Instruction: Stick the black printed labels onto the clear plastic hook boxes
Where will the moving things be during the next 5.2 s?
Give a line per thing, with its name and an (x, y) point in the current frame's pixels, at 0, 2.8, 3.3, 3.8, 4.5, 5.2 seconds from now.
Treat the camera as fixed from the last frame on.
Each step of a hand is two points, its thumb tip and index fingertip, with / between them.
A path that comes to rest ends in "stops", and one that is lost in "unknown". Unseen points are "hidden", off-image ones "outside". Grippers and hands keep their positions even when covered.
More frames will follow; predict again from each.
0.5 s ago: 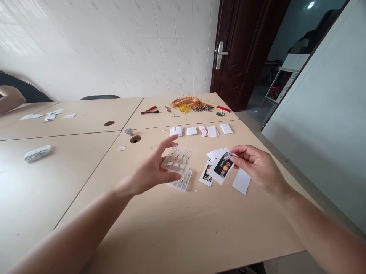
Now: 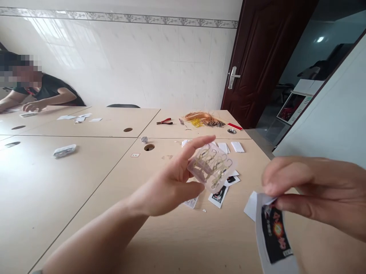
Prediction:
clear plastic hook box: (210, 166) hidden hidden (219, 199) (200, 151) (203, 172)
black printed label on white backing: (276, 234) hidden hidden (223, 229) (239, 213) (222, 193)
clear plastic hook box with label: (65, 151) (58, 152) (31, 126) stops
left hand: (206, 187)/(214, 136) (101, 165)/(104, 156) (171, 197)/(175, 169) (198, 203)/(201, 164) (198, 155)/(192, 139) (205, 158)/(205, 158)

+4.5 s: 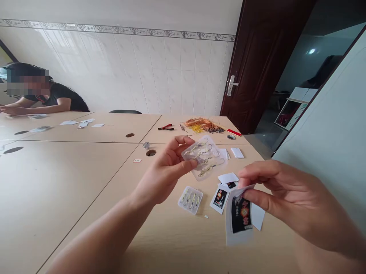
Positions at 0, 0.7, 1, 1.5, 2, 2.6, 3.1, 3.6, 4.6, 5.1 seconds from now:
clear plastic hook box: (204, 158) (207, 177) (207, 178) (211, 172) (202, 183) (204, 173) (210, 173) (219, 184) (208, 180) (206, 174)
black printed label on white backing: (241, 215) (225, 197) (219, 194) (217, 191) (218, 193) (216, 188) (223, 201) (314, 207) (230, 205) (220, 197)
left hand: (203, 162)/(197, 147) (209, 165)/(208, 165) (213, 168)/(214, 179) (215, 170)/(213, 186) (211, 165)/(208, 183) (206, 162)/(210, 178) (210, 169)/(213, 174) (209, 187)/(222, 174) (228, 200)/(222, 183) (211, 176)/(212, 182)
right hand: (240, 189)/(237, 181) (231, 176)/(232, 180) (225, 181)/(225, 179) (227, 177)/(227, 179) (233, 184)/(226, 192) (228, 178)/(223, 175) (242, 197)/(242, 199) (315, 177)/(313, 171) (228, 185)/(230, 187) (225, 187)/(228, 188)

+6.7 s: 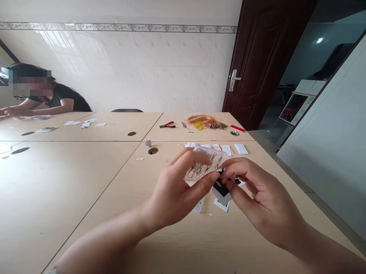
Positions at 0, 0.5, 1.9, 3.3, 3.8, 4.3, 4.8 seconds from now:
clear plastic hook box: (206, 165) (214, 173) (221, 185) (220, 183) (217, 186) stops
black printed label on white backing: (223, 186) (245, 190) (244, 195) (243, 200) (243, 203) (239, 202) (240, 201)
left hand: (215, 172)/(209, 169) (211, 172)/(212, 145) (224, 192)/(231, 172) (221, 181)/(227, 166) (222, 190)/(229, 170) (222, 189)/(230, 173) (222, 187)/(231, 173)
right hand: (229, 180)/(223, 181) (244, 187)/(235, 186) (233, 193)/(224, 183) (231, 199)/(226, 195) (235, 201)/(223, 189) (231, 200)/(220, 187) (231, 199)/(221, 186)

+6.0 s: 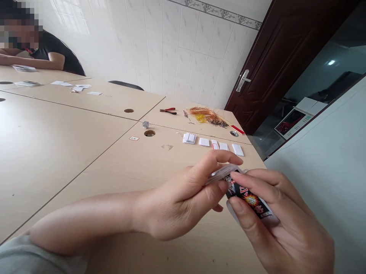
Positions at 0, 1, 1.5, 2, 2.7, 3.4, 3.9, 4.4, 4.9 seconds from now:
clear plastic hook box: (225, 178) (227, 178) (225, 177) (225, 178) (226, 177) (227, 177) (225, 177) (217, 182) (218, 173)
black printed label on white backing: (249, 199) (249, 198) (249, 198) (249, 198) (250, 198) (250, 198) (243, 195) (235, 195) (227, 200)
left hand: (230, 178)/(243, 168) (231, 181)/(243, 170) (231, 182)/(242, 169) (229, 186)/(241, 171) (231, 180)/(243, 168) (231, 180)/(243, 169) (227, 171)/(239, 164) (226, 167)/(231, 162) (236, 175)/(230, 164)
right hand: (235, 195)/(229, 180) (236, 194)/(230, 179) (235, 194)/(229, 178) (234, 195)/(229, 180) (236, 194)/(229, 179) (237, 193)/(233, 177) (235, 198)/(232, 175) (265, 236)/(249, 180) (242, 195)/(240, 186)

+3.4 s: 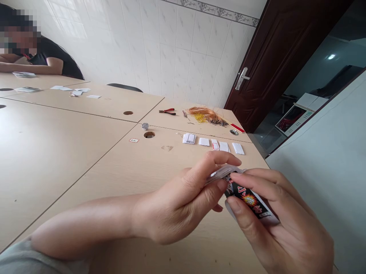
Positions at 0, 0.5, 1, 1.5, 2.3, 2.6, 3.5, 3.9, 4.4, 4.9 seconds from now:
clear plastic hook box: (225, 178) (224, 177) (216, 183) (216, 174) stops
black printed label on white backing: (249, 199) (242, 195) (234, 195) (225, 201) (227, 191) (225, 191) (231, 191) (234, 194) (238, 198) (239, 198)
left hand: (229, 181)/(242, 170) (225, 172)/(237, 164) (224, 168)/(229, 162) (233, 176)/(228, 165) (228, 180)/(230, 159) (223, 185)/(231, 163) (209, 185)/(235, 155) (212, 184)/(238, 157) (208, 184)/(241, 165) (208, 181)/(237, 163)
right hand: (235, 193)/(231, 178) (234, 198)/(230, 176) (264, 237)/(247, 180) (241, 196)/(238, 186) (244, 184)/(248, 168) (243, 189)/(246, 179) (236, 183)/(226, 179) (236, 183)/(232, 182) (235, 182)/(235, 188) (234, 181)/(234, 185)

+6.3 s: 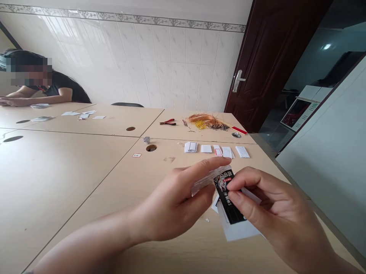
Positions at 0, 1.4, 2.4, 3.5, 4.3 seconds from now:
black printed label on white backing: (233, 201) (233, 209) (232, 209) (234, 213) (234, 217)
left hand: (209, 186)/(228, 162) (218, 181)/(230, 154) (224, 180)/(238, 166) (226, 182)/(243, 167) (227, 186)/(245, 169)
right hand: (230, 189)/(230, 195) (230, 193)/(225, 183) (226, 195)/(232, 179) (227, 203)/(233, 184) (228, 204)/(233, 184)

